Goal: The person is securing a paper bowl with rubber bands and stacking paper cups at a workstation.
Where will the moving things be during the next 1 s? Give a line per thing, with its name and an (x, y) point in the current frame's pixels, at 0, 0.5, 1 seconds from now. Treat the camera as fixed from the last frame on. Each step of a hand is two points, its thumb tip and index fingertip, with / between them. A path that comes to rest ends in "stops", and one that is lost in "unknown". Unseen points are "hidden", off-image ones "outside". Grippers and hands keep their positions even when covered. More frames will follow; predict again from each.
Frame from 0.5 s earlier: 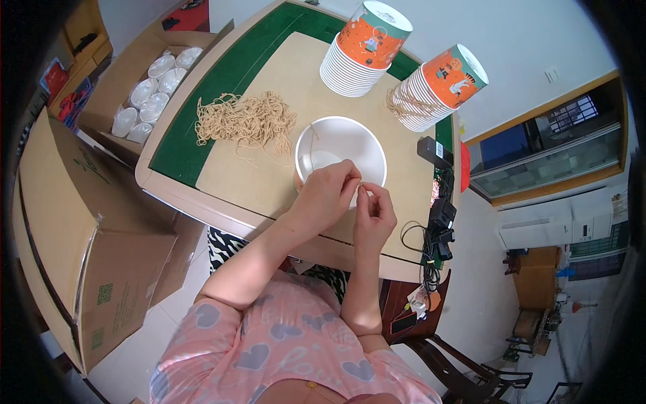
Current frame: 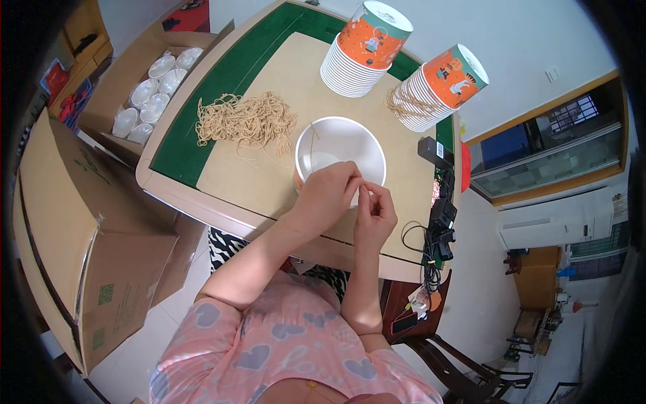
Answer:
right hand: (363, 188)/(363, 185) (363, 189)/(362, 189) (373, 187)/(376, 185)

